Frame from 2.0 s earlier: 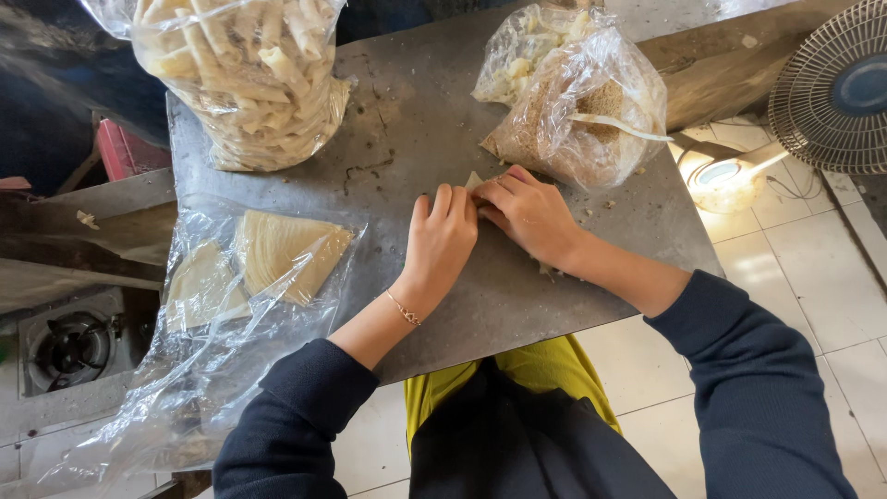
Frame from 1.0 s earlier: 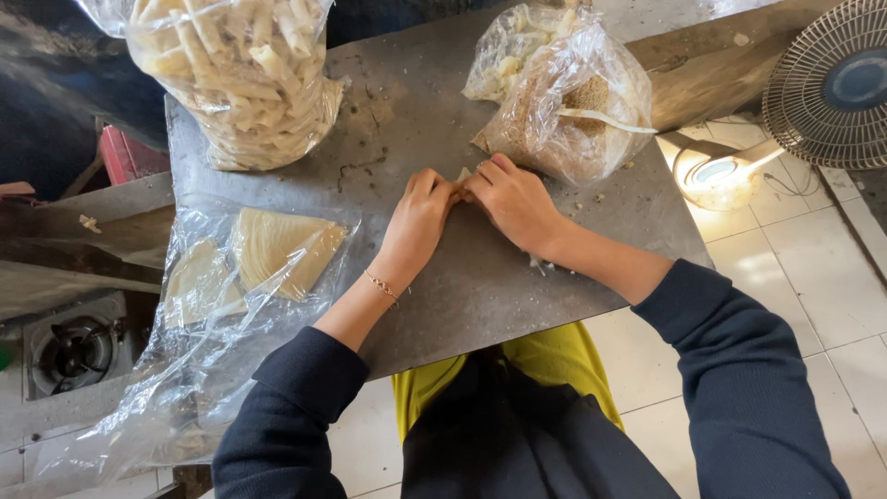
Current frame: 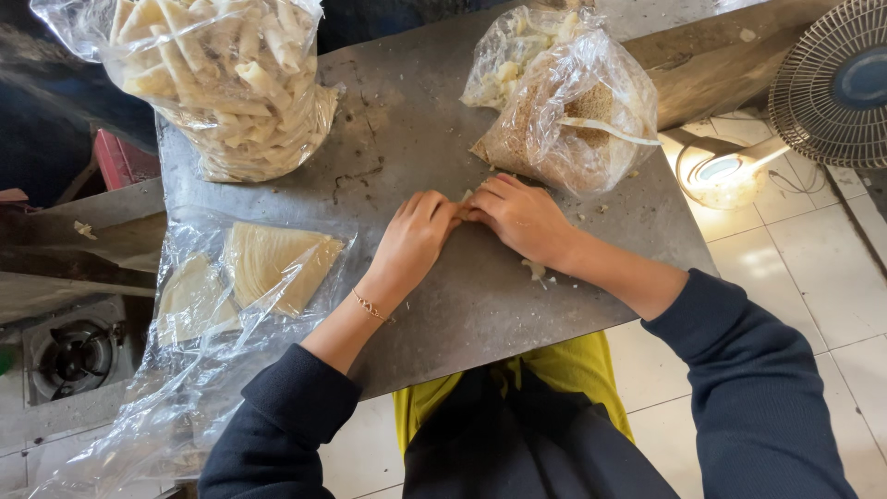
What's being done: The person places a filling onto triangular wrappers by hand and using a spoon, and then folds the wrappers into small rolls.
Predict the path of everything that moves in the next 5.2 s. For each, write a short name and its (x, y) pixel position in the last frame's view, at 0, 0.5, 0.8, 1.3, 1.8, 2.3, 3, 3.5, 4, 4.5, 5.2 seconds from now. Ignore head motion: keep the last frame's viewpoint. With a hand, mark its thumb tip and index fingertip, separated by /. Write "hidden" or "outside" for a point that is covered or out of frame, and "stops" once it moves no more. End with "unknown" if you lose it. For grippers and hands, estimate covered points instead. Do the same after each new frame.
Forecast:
right hand: (474, 218)/(471, 207) (479, 223)/(469, 205) (479, 221)/(471, 203) (480, 220)/(470, 200) (478, 211)/(471, 195) (486, 203)/(471, 184) (480, 223)/(461, 186) (475, 220)/(464, 195) (477, 219)/(467, 194) (484, 222)/(468, 191) (580, 306)/(549, 269)

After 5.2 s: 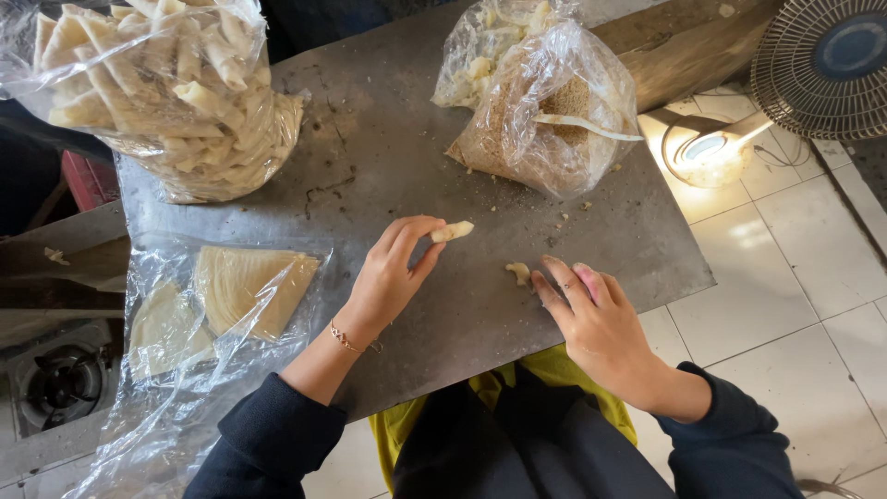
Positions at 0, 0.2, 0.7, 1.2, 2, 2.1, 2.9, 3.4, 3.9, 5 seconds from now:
small rolled wrapper: (450, 231) (451, 231) (461, 258) (472, 259) (472, 260) (471, 262) (470, 269) (476, 266) (475, 266) hidden
left hand: (440, 245)/(436, 223) (443, 249)/(438, 229) (458, 268)/(458, 254) (463, 273)/(458, 260) (460, 277)/(457, 264) (461, 278)/(457, 263) (464, 281)/(463, 269) (464, 282)/(461, 267) (461, 280)/(456, 264) (55, 118)/(9, 94)
right hand: (571, 312)/(538, 275) (568, 316)/(535, 284) (525, 288)/(484, 246) (527, 287)/(495, 252) (518, 305)/(475, 263) (522, 303)/(478, 265) (525, 290)/(489, 260) (529, 292)/(502, 262) (534, 295)/(509, 269) (531, 289)/(513, 279)

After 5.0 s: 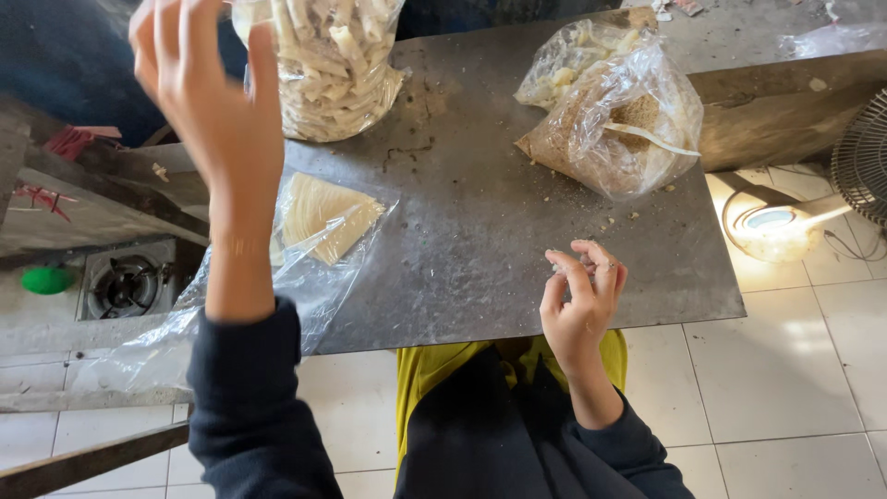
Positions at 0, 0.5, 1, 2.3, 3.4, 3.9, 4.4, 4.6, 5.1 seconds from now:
triangular wrapper: hidden hidden hidden hidden hidden (195, 345) (427, 394) (509, 275) (461, 216)
triangular wrapper: (247, 236) (247, 236) (247, 236) (250, 222) (254, 230) (197, 341) (427, 382) (509, 277) (478, 260)
clear plastic wrapper bag: (287, 277) (287, 277) (265, 292) (261, 279) (257, 275) (242, 277) stops
left hand: (258, 16)/outside (242, 399)/(246, 389) (269, 328)/(270, 313) (282, 264)/(278, 250) (270, 263)/(263, 251) (140, 385)/(133, 384) (382, 363)/(380, 350) (482, 287)/(491, 280) (425, 197)/(437, 184)
right hand: (564, 271)/(550, 256) (560, 271)/(548, 261) (559, 274)/(547, 266) (556, 270)/(545, 259) (554, 273)/(542, 265) (558, 276)/(547, 270) (554, 239)/(543, 229) (541, 168)/(529, 162) (518, 186)/(509, 176)

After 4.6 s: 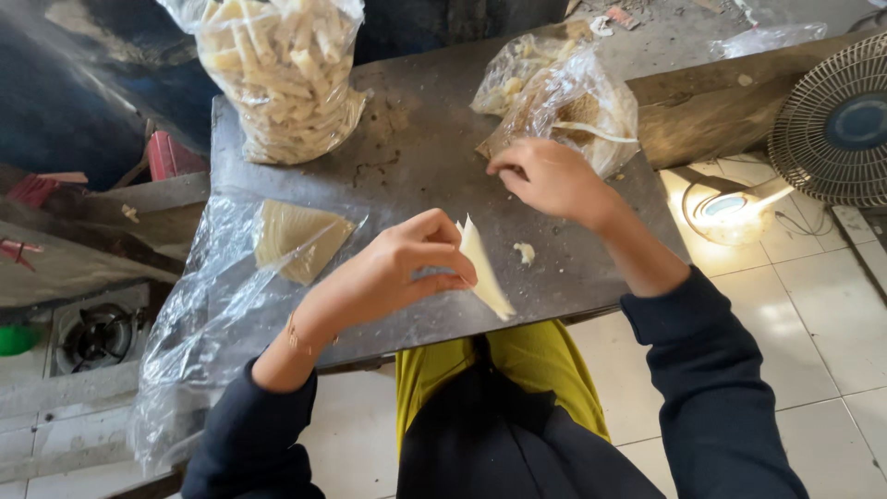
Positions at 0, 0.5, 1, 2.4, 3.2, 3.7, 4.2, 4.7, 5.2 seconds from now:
triangular wrapper: (481, 270) (436, 218) (426, 193) (438, 163) (433, 150) stops
triangular wrapper: hidden hidden hidden hidden (433, 129) (435, 150) (432, 150) (429, 138) (429, 138)
triangular wrapper: (485, 277) (458, 269) (458, 269) (458, 269) (458, 269) (458, 269) (458, 269) (464, 267) (473, 258)
left hand: (458, 285)/(466, 277) (402, 213)/(412, 200) (418, 207)/(419, 191) (426, 233)/(425, 222) (431, 239)/(427, 222) (428, 240)/(428, 232) (432, 256)/(432, 233) (441, 260)/(434, 246) (461, 283)/(462, 273)
right hand: (505, 176)/(495, 171) (487, 195)/(478, 187) (467, 215)/(458, 204) (464, 227)/(464, 214) (479, 176)/(482, 171) (470, 193)/(469, 171) (471, 208)/(466, 180) (478, 199)/(471, 172) (490, 179)/(482, 161)

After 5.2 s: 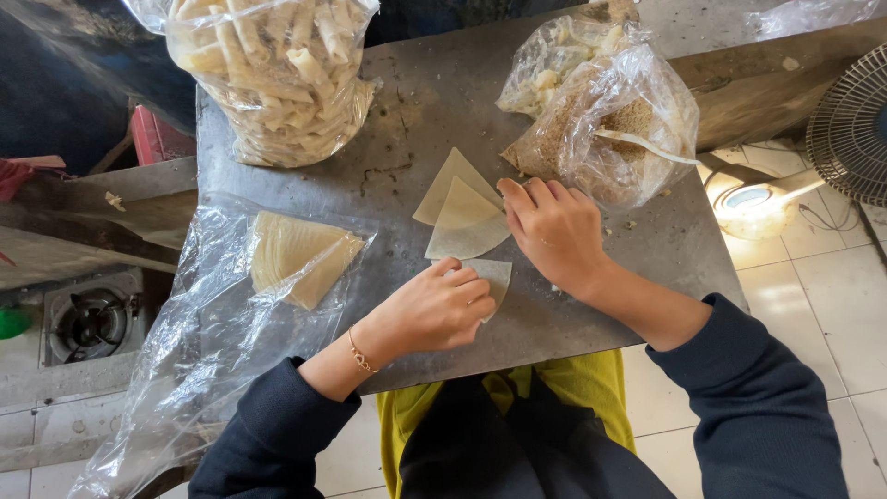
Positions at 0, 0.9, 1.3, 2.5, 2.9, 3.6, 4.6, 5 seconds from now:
triangular wrapper: (486, 281) (477, 226) (501, 195) (460, 260) (469, 269) stops
small lump of pale paste: (555, 282) (555, 282) (555, 282) (555, 282) (555, 282) (555, 282) (558, 309) (526, 219)
left hand: (476, 320)/(479, 311) (469, 262)/(456, 235) (459, 271)/(460, 258) (433, 252)/(433, 241) (450, 306)/(450, 293) (442, 266)/(453, 243) (437, 260)/(444, 231) (441, 264)/(444, 228)
right hand: (511, 203)/(504, 184) (503, 219)/(497, 209) (526, 190)/(523, 178) (494, 286)/(478, 281) (534, 263)/(506, 248) (584, 281)/(550, 254) (588, 308)/(561, 312) (532, 205)/(518, 215)

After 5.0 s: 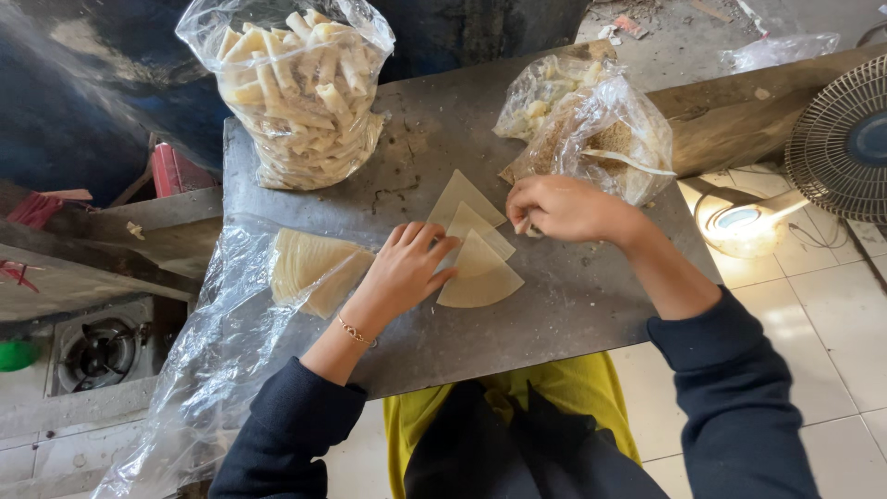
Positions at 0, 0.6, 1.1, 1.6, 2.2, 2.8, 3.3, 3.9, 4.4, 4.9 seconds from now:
small lump of pale paste: (531, 229) (540, 261) (502, 254) (466, 248) (466, 249) hidden hidden hidden hidden hidden
right hand: (536, 216)/(523, 226) (552, 253)/(539, 260) (525, 246)/(501, 254) (516, 259)/(467, 235) (516, 232)/(471, 216) (510, 234)/(464, 211) (492, 227)/(450, 211) (492, 232)/(464, 220) (507, 211)/(483, 187) (502, 218)/(478, 186)

